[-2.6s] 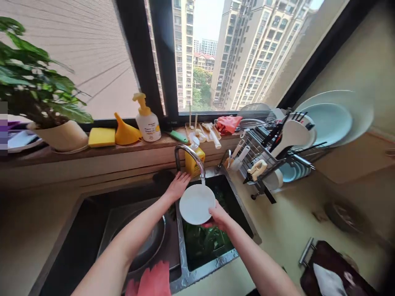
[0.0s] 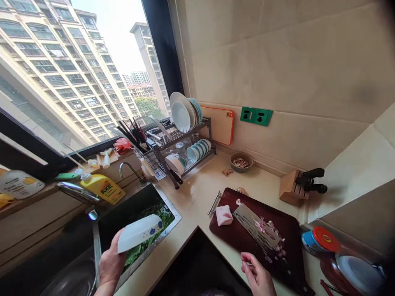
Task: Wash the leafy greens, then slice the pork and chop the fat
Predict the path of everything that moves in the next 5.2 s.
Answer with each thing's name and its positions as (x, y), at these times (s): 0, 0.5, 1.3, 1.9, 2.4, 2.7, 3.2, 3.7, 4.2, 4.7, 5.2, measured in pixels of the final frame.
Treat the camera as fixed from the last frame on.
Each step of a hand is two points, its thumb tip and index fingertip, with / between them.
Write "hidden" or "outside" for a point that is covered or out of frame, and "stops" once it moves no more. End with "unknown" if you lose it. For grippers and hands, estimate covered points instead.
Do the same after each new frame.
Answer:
white bowl with blue flowers: (139, 233) (185, 198) (197, 192) stops
black-handled cleaver: (262, 234) (257, 231) (266, 239) (275, 247) (274, 262) (267, 269) (314, 287) (292, 269) (276, 254) (226, 211) (205, 196)
pile of sliced pink pork: (269, 229) (269, 229) (269, 229) (269, 229) (273, 232) (272, 234) (270, 241) (273, 241) (270, 236) (219, 198) (195, 185)
left hand: (125, 240)/(121, 230) (179, 208)/(180, 209) (196, 206)/(191, 211) (260, 223)/(264, 221) (282, 240)/(280, 240) (269, 232)/(269, 234) (263, 223)/(271, 221) (265, 256)/(272, 221) (268, 253)/(265, 217) (219, 210)/(215, 186) (200, 193)/(202, 187)
right hand: (243, 261)/(238, 254) (273, 259)/(273, 250) unknown

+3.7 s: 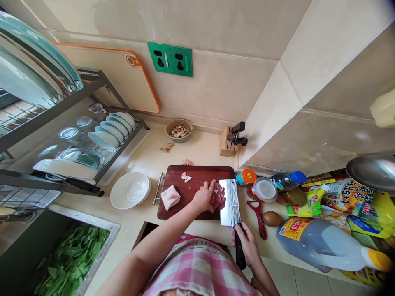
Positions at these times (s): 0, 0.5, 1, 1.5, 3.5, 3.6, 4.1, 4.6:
black-handled cleaver: (231, 208) (218, 205) (158, 200) (125, 194) hidden (219, 198) (220, 204) (222, 208)
pile of sliced pink pork: (217, 196) (213, 195) (153, 189) (118, 186) (133, 191) stops
left hand: (211, 213)/(215, 181) (213, 211)/(208, 181) (157, 203)/(145, 177) (129, 193)/(131, 183) (112, 198)/(108, 196) (113, 200)/(108, 200) (163, 197)/(163, 190) (172, 206)/(170, 196)
right hand: (235, 225)/(235, 229) (224, 222)/(224, 223) (167, 208)/(171, 211) (125, 203)/(136, 204) unknown

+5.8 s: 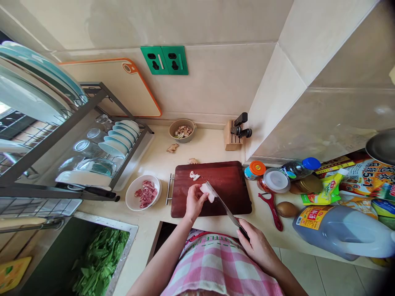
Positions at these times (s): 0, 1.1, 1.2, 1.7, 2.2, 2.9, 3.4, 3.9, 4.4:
black-handled cleaver: (226, 209) (213, 186) (213, 184) (219, 192) (210, 180) (212, 187) (211, 184) (232, 196) (236, 195)
block of white pork fat: (208, 192) (210, 190) (209, 190) (209, 191) (210, 190) (205, 189) (198, 196) (190, 197) (181, 197)
left hand: (207, 192)/(202, 187) (207, 189)/(204, 182) (210, 192)/(205, 181) (212, 194)/(208, 181) (211, 195)/(208, 181) (208, 191)/(206, 180) (204, 201)/(199, 187) (194, 189)/(199, 183) (218, 188)/(216, 183)
right hand: (239, 231)/(234, 224) (225, 204)/(224, 203) (223, 202)/(222, 200) (229, 209)/(227, 208) (223, 202)/(221, 200) (220, 207)/(219, 204) (218, 200)/(217, 200) (243, 217)/(240, 212) (244, 218)/(243, 216)

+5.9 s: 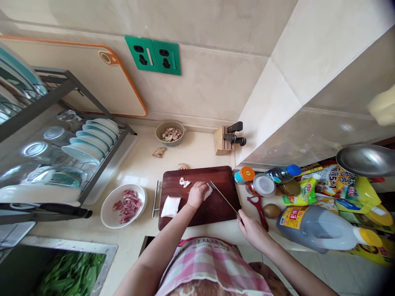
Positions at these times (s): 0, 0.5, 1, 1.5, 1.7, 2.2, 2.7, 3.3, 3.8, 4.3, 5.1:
black-handled cleaver: (225, 200) (220, 197) (222, 196) (205, 179) (222, 199) (206, 182) (204, 179) (205, 181) (204, 181) (203, 182) (213, 198)
left hand: (209, 188)/(210, 189) (211, 190)/(212, 191) (210, 190)/(211, 191) (209, 190)/(211, 190) (208, 191)/(210, 191) (208, 192)/(210, 192) (207, 192)/(209, 192) (206, 194)/(209, 194) (206, 195)/(208, 194) (204, 195)/(207, 195) (208, 202)/(208, 200)
right hand: (237, 216)/(235, 215) (229, 211)/(228, 209) (236, 218)/(234, 217) (217, 198)/(216, 196) (235, 216)/(233, 216) (217, 195)/(216, 196) (215, 197)/(214, 193) (216, 197)/(215, 196) (213, 196)/(213, 196) (213, 197)/(213, 196) (227, 214)/(225, 215)

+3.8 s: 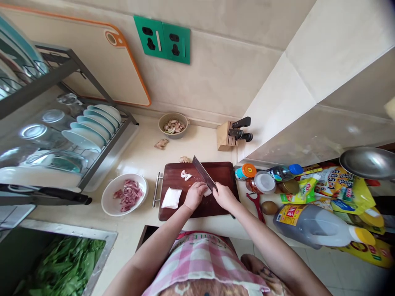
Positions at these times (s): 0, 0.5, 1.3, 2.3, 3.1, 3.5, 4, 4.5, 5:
black-handled cleaver: (206, 175) (205, 176) (214, 192) (209, 187) (213, 194) (216, 194) (206, 181) (213, 201) (223, 194)
slab of pork fat: (207, 192) (207, 192) (206, 191) (205, 191) (208, 191) (207, 191) (212, 189) (218, 188) (218, 188)
small pork fat scraps: (186, 175) (186, 175) (186, 175) (186, 175) (186, 175) (186, 175) (186, 175) (188, 175) (206, 190)
left hand: (207, 188)/(209, 188) (205, 189)/(208, 189) (209, 195)/(209, 194) (203, 192)/(207, 190) (203, 191)/(205, 191) (202, 191)/(204, 192) (202, 190)/(203, 191) (189, 177)/(189, 177) (209, 191)/(210, 191)
right hand: (215, 190)/(214, 190) (215, 191)/(214, 190) (227, 208)/(225, 209) (220, 201)/(217, 200) (224, 206)/(222, 207) (228, 207)/(227, 210) (216, 195)/(214, 197) (229, 212)/(230, 216) (234, 209)/(233, 214)

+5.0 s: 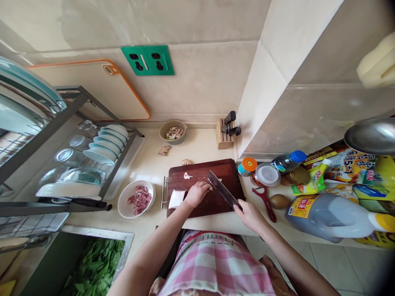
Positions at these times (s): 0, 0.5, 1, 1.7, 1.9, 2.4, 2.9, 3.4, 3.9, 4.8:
black-handled cleaver: (223, 191) (206, 179) (217, 191) (222, 197) (209, 182) (217, 200) (223, 189) (220, 191) (224, 191) (224, 194)
block of white pork fat: (177, 199) (177, 199) (177, 199) (177, 199) (177, 199) (177, 199) (177, 199) (177, 199) (177, 199) (185, 189)
slab of pork fat: (216, 185) (216, 185) (216, 185) (216, 185) (216, 185) (216, 185) (226, 182) (226, 185) (218, 179) (218, 179)
left hand: (210, 189)/(212, 189) (210, 191)/(213, 191) (185, 177)/(187, 176) (209, 192)/(210, 193) (209, 192)/(211, 193) (185, 175)/(187, 173) (221, 182)/(225, 181) (228, 180)/(231, 182) (173, 184)/(173, 181) (186, 197)/(183, 188)
right hand: (235, 205)/(236, 210) (222, 194)/(223, 197) (230, 204)/(231, 208) (233, 208)/(234, 213) (222, 197)/(222, 200) (237, 207)/(240, 210) (243, 197)/(242, 195) (242, 194)/(239, 195) (238, 202)/(239, 203) (238, 204)/(240, 207)

